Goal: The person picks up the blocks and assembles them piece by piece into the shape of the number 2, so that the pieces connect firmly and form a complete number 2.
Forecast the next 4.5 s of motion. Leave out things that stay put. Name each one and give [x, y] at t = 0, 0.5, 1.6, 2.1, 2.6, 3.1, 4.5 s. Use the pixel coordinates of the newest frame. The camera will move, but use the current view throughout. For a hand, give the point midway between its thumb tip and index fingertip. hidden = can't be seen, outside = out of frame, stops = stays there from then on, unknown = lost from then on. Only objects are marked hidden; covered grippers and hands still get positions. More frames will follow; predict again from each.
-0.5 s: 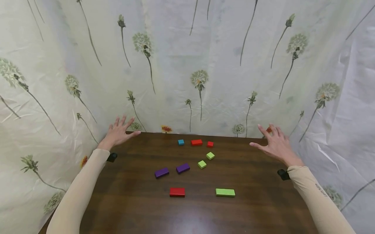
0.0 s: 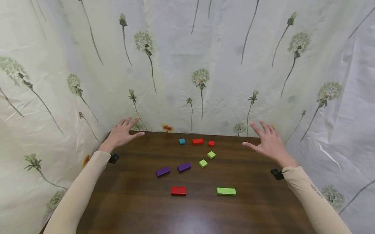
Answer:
long red block: [179, 191] [179, 191] [179, 191] [179, 191] [179, 190] [182, 190] [188, 191]
left hand: [150, 125] [162, 135] [176, 182] [181, 186] [183, 187] [186, 188] [192, 188]
right hand: [252, 133] [236, 140] [199, 174] [193, 185] [192, 187] [195, 188] [200, 188]

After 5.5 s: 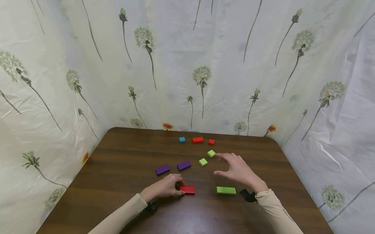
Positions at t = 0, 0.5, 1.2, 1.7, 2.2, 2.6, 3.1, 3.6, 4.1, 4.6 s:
long lime green block: [226, 190] [226, 190] [226, 190] [226, 190] [224, 191] [221, 191] [216, 191] [211, 190] [205, 190] [204, 190]
right hand: [221, 163] [233, 165] [234, 185] [233, 189] [231, 188] [228, 189] [224, 189] [219, 188] [213, 189] [212, 189]

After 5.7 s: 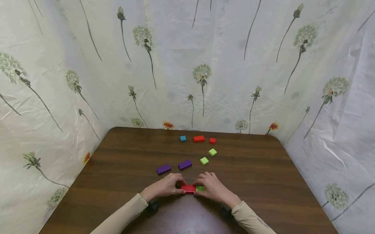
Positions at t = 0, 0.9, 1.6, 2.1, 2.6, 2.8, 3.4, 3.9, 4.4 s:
left hand: [193, 186] [193, 186] [193, 186] [191, 173] [181, 162] [176, 163] [171, 167] [172, 168] [173, 171]

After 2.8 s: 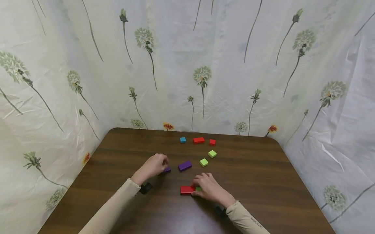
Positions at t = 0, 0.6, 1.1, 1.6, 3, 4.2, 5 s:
purple block: [165, 170] [164, 170] [164, 170] [166, 172] [175, 176] [181, 178] [184, 180]
left hand: [176, 164] [171, 168] [172, 169] [173, 172] [181, 176] [186, 176] [188, 179]

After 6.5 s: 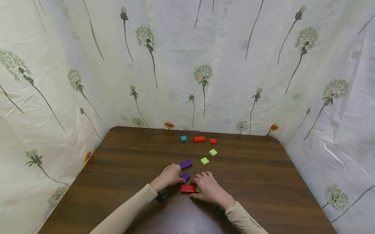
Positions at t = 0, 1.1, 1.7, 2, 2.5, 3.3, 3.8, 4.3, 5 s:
right hand: [198, 187] [206, 178] [214, 171] [217, 167] [217, 161] [203, 159] [196, 161] stops

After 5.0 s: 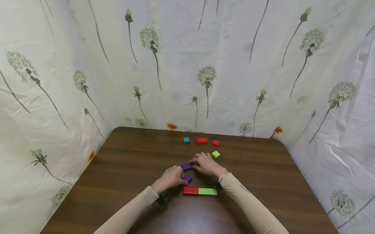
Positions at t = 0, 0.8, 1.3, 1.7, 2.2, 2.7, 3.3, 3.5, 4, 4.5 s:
purple block: [188, 166] [194, 167] [197, 168] stops
right hand: [198, 163] [204, 164] [206, 165] [206, 165] [205, 167] [204, 167] [203, 168] [203, 168] [202, 167] [204, 165]

